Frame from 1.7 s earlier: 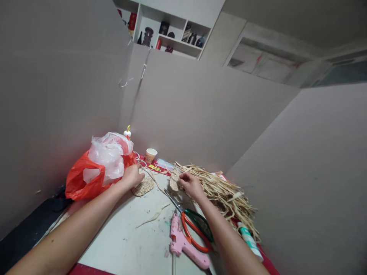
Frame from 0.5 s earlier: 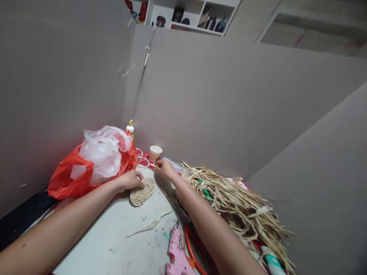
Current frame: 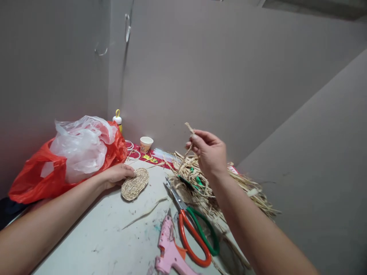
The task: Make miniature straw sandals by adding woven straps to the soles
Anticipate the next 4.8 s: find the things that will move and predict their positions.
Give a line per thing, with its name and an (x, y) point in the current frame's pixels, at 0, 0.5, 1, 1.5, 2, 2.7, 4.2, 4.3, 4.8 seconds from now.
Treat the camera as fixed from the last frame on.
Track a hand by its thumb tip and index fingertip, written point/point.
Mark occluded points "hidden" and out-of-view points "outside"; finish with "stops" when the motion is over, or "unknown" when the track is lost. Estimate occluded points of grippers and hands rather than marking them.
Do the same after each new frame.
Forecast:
oval woven straw sole: (135, 184) (135, 173) (142, 174) (146, 181) (148, 171) (145, 175) (144, 172) (145, 172) (148, 172)
braided straw cord: (187, 152) (207, 148) (174, 181) (154, 166) (152, 168) (157, 167) (157, 166) (157, 166) (162, 165)
left hand: (139, 177)/(135, 178) (139, 167)/(136, 167) (146, 166)/(151, 163) (149, 174)/(152, 160) (147, 174)/(153, 162) (144, 162)/(150, 154) (142, 157)/(142, 148) (143, 157)/(142, 147) (147, 162)/(149, 147)
right hand: (194, 135)/(195, 132) (213, 94)/(214, 99) (159, 163)/(161, 164) (153, 166)/(156, 168) (151, 166)/(155, 169) (158, 165)/(159, 168) (157, 169)/(159, 168) (158, 169)/(160, 168) (164, 169)/(164, 169)

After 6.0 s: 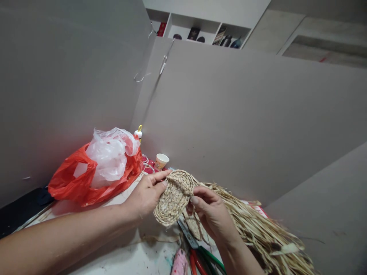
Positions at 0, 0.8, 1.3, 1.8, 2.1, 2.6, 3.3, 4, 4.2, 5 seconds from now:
oval woven straw sole: (174, 198) (175, 197) (174, 197) (173, 195) (170, 194) (172, 198) (173, 202) (168, 201) (164, 197) (151, 198)
braided straw cord: (189, 194) (192, 193) (191, 193) (188, 192) (186, 193) (187, 195) (188, 198) (182, 198) (181, 196) (191, 204)
left hand: (173, 183)/(180, 171) (173, 189)/(181, 171) (172, 188)/(179, 171) (171, 185)/(174, 170) (168, 184)/(172, 170) (171, 187)/(171, 172) (172, 191)/(177, 176) (168, 192)/(174, 179) (163, 189)/(168, 177) (152, 193)/(157, 180)
right hand: (192, 198)/(192, 194) (194, 197)/(194, 192) (194, 197)/(193, 193) (192, 196)/(192, 197) (191, 195)/(191, 195) (190, 194)/(196, 197) (189, 196)/(197, 195) (183, 197)/(187, 198) (185, 198)/(184, 196) (186, 193)/(185, 188)

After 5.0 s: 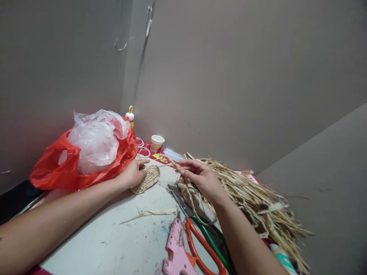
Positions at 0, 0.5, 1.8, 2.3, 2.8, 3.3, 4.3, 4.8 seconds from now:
oval woven straw sole: (146, 179) (143, 181) (158, 175) (164, 183) (162, 187) (163, 189) (165, 189) (167, 189)
braided straw cord: (185, 180) (195, 168) (171, 174) stops
pink hot glue gun: (177, 252) (177, 252) (356, 257) (225, 225) (206, 218) (204, 212) stops
left hand: (147, 174)/(151, 162) (148, 175)/(149, 171) (159, 177)/(160, 173) (164, 186)/(169, 184) (162, 190)/(168, 189) stops
right hand: (180, 170)/(178, 165) (192, 162)/(188, 159) (296, 250)/(263, 235) (199, 227)/(194, 224) (189, 220)/(184, 207) (188, 211)/(183, 195) stops

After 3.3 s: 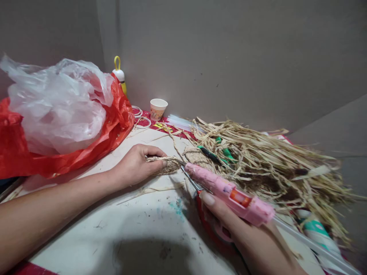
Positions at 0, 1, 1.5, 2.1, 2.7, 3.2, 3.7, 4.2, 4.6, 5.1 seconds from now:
oval woven straw sole: (163, 164) (167, 164) (168, 163) (170, 163) (170, 161) (170, 162) (171, 162) (148, 147) (139, 137) (134, 135)
braided straw cord: (174, 144) (174, 144) (174, 144) (174, 144) (174, 144) (174, 144) (174, 144) (174, 144) (174, 144) (162, 124)
pink hot glue gun: (228, 194) (227, 198) (227, 199) (227, 200) (227, 200) (227, 200) (229, 200) (183, 219) (168, 234) (168, 234)
left hand: (165, 163)/(169, 165) (164, 165)/(172, 165) (165, 166)/(172, 166) (166, 166)/(171, 165) (166, 166)/(171, 165) (166, 165)/(171, 165) (166, 165)/(171, 165) (153, 137)/(150, 139) (143, 127)/(140, 129) (136, 125)/(136, 127)
right hand: (201, 191)/(191, 169) (198, 193)/(190, 170) (198, 192)/(189, 172) (199, 194)/(189, 172) (200, 194)/(192, 172) (197, 198)/(188, 173) (199, 193)/(191, 172) (180, 224)/(191, 225) (183, 198)/(183, 195) (160, 124)/(158, 122)

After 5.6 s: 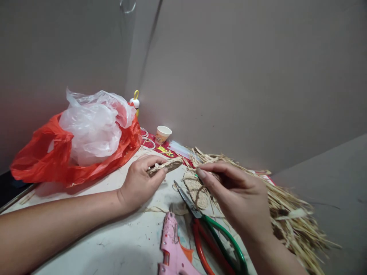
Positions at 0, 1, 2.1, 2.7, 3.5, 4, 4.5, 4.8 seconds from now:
oval woven straw sole: (165, 167) (179, 185) (179, 183) (176, 177) (172, 169) (172, 169) (171, 169) (174, 171)
oval woven straw sole: (196, 191) hidden hidden hidden (195, 187) (207, 181) (210, 186) (193, 191)
braided straw cord: (195, 174) (190, 181) (187, 181) (191, 179) (187, 169) (189, 168) (191, 167) (189, 172)
left hand: (165, 169)/(169, 167) (176, 187)/(185, 186) (174, 187)/(183, 186) (177, 191)/(191, 184) (166, 175)/(178, 167) (167, 174)/(178, 167) (167, 174)/(178, 165) (167, 177)/(181, 170)
right hand: (200, 172)/(199, 171) (199, 188)/(204, 198) (194, 186)/(200, 197) (193, 185)/(199, 199) (194, 194)/(195, 173) (218, 190)/(207, 168) (229, 194)/(226, 184) (202, 192)/(196, 180)

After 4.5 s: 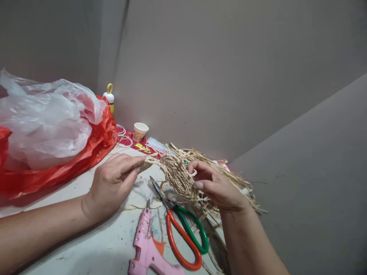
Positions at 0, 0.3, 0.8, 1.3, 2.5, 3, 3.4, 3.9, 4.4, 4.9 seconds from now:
oval woven straw sole: (142, 166) (144, 168) hidden hidden hidden (148, 182) (140, 188) (148, 186) (148, 194) (149, 196)
oval woven straw sole: (178, 179) (166, 185) hidden hidden hidden hidden hidden hidden hidden hidden
braided straw cord: (160, 163) (158, 168) (156, 175) (154, 175) (153, 177) (154, 177) (149, 183) (168, 185) (172, 191) (170, 192)
left hand: (138, 171)/(147, 162) (137, 174)/(150, 166) (140, 182)/(153, 174) (141, 184)/(149, 181) (144, 189)/(149, 186) (144, 186)/(155, 183) (141, 187)/(152, 182) (146, 185)/(154, 178) (148, 188)/(156, 182) (148, 191)/(157, 183)
right hand: (192, 184)/(191, 175) (173, 185)/(168, 174) (157, 199)/(157, 180) (163, 194)/(157, 187) (159, 196)/(153, 186) (154, 191)/(150, 183) (148, 198)/(149, 184) (175, 172)/(169, 172) (162, 188)/(158, 184) (162, 187)/(158, 185)

